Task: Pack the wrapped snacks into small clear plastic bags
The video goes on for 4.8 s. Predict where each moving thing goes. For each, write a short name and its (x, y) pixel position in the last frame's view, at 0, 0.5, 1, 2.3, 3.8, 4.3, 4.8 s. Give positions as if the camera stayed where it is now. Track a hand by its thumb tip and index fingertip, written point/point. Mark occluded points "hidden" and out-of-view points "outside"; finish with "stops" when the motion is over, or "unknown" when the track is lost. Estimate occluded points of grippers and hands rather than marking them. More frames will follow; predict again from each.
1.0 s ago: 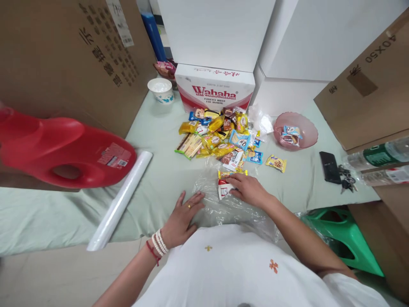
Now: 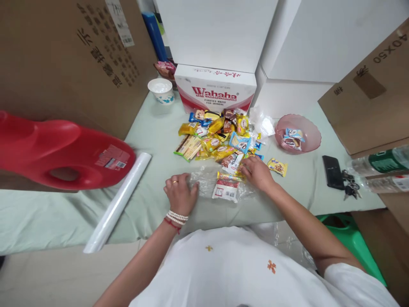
red and white snack packet: (226, 189) (228, 186) (220, 189) (231, 185) (302, 136) (285, 136) (289, 134)
clear plastic film sheet: (222, 183) (224, 184) (215, 186) (237, 189) (304, 136) (285, 136) (289, 134)
left hand: (195, 181)/(190, 175) (222, 192)/(229, 186) (200, 194)/(207, 192) (230, 196)/(233, 186) (198, 192)/(191, 182) (181, 211)/(178, 205) (182, 210)/(181, 208)
right hand: (241, 167)/(239, 164) (235, 166)/(234, 169) (228, 198)/(215, 191) (246, 188)/(246, 190) (316, 143)/(315, 133) (287, 116)/(284, 120) (271, 149)/(271, 149)

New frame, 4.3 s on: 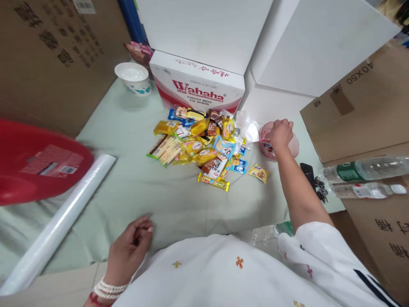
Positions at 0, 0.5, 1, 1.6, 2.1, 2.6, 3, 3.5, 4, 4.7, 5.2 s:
clear plastic film sheet: hidden (252, 153) (231, 197) (217, 194) (216, 189) (215, 193) (207, 189) (203, 194) (201, 204) (211, 206) (210, 204)
left hand: (150, 227)/(148, 218) (151, 226)/(151, 222) (227, 202)/(228, 198) (207, 200)/(208, 201) (205, 192)/(201, 194) (205, 192)/(208, 197) (173, 183)/(175, 187) (181, 184)/(183, 185) (171, 184)/(175, 186) (191, 192)/(189, 191) (200, 197)/(196, 195)
right hand: (272, 124)/(268, 127) (255, 157)/(255, 156) (226, 200)/(228, 196) (226, 194)/(227, 196) (232, 198)/(233, 201) (227, 193)/(228, 190) (240, 193)/(242, 193) (220, 199)/(218, 197) (213, 189)/(216, 190) (221, 188)/(223, 188) (215, 196)/(217, 199)

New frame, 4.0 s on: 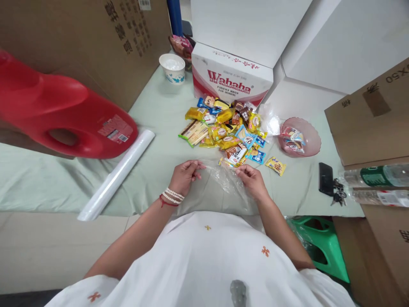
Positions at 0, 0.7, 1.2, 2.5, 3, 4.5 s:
clear plastic film sheet: (224, 181) (233, 184) (232, 181) (227, 182) (234, 185) (229, 196)
light blue snack packet: (245, 136) (245, 136) (245, 136) (245, 136) (245, 136) (230, 182)
left hand: (201, 160)/(202, 164) (217, 170)/(213, 169) (225, 173)/(220, 173) (205, 188)/(209, 191) (209, 186)/(204, 189) (209, 204)/(210, 175)
right hand: (236, 170)/(237, 173) (243, 170)/(243, 172) (237, 176)/(237, 180) (257, 169)/(259, 173) (256, 168)/(260, 164) (240, 191)/(234, 190)

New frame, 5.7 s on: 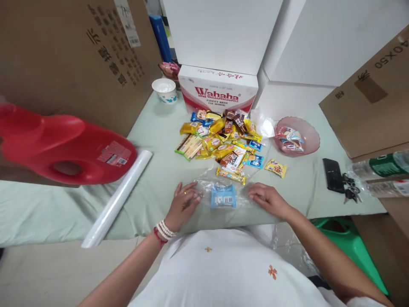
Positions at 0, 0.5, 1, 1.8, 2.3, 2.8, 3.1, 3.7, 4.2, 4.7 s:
clear plastic film sheet: (224, 193) (221, 190) (221, 191) (213, 196) (224, 193) (222, 193) (219, 189) (302, 138) (303, 142) (303, 142)
light blue snack packet: (224, 197) (224, 197) (224, 197) (218, 197) (225, 194) (223, 193) (219, 191) (302, 138) (303, 142) (303, 142)
left hand: (200, 198)/(202, 200) (194, 190)/(189, 180) (203, 182)/(202, 178) (199, 199)/(195, 191) (218, 194)/(226, 195) (221, 196)/(217, 193) (215, 186)/(215, 188) unknown
right hand: (250, 197)/(246, 199) (234, 174)/(233, 166) (229, 175)/(226, 176) (220, 207)/(218, 210) (233, 199)/(224, 198) (230, 193)/(229, 196) (211, 199)/(213, 185) (305, 122)/(304, 124) (274, 124)/(271, 125) (276, 120)/(273, 121)

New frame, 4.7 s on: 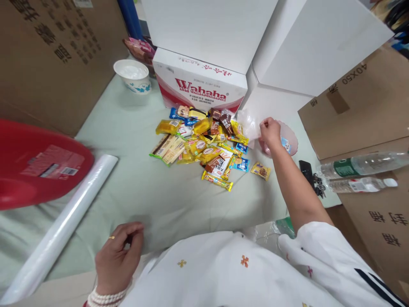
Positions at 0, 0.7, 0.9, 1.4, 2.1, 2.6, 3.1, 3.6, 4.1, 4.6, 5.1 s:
clear plastic film sheet: (253, 130) (224, 195) (222, 200) (218, 197) (207, 206) (199, 212) (215, 203) (201, 201) (203, 198) (202, 203) (209, 202)
left hand: (140, 232)/(143, 230) (223, 191)/(216, 179) (214, 189)/(210, 187) (206, 193)/(199, 192) (178, 207)/(179, 213) (163, 217)/(163, 218) (209, 181)/(210, 185) (162, 177)/(160, 181) (167, 197)/(162, 196) (158, 197)/(157, 208) (184, 195)/(177, 198)
right hand: (263, 125)/(261, 126) (228, 200)/(229, 203) (234, 199)/(234, 203) (244, 198)/(243, 201) (242, 195)/(237, 205) (230, 194)/(234, 196) (237, 192)/(238, 193) (235, 174)/(241, 177) (230, 192)/(242, 177) (236, 193)/(239, 186) (233, 194)/(236, 188)

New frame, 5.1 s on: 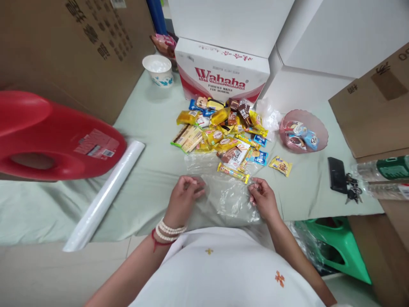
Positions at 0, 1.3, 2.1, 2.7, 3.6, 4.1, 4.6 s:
clear plastic film sheet: (225, 191) (183, 194) (191, 198) (191, 198) (191, 198) (192, 205) (192, 193)
small white and red snack packet: (203, 122) (203, 122) (203, 122) (200, 121) (196, 199) (202, 198) (202, 198)
left hand: (201, 182)/(194, 185) (164, 195)/(152, 199) (184, 198)/(183, 179) (184, 201)/(184, 181) (168, 212)/(163, 190) (157, 226)/(166, 224) (144, 191)/(139, 180)
right hand: (250, 187)/(253, 182) (222, 214)/(210, 207) (239, 204)/(230, 194) (205, 122)/(199, 119) (202, 207)/(196, 192) (228, 215)/(221, 216) (230, 185)/(230, 177)

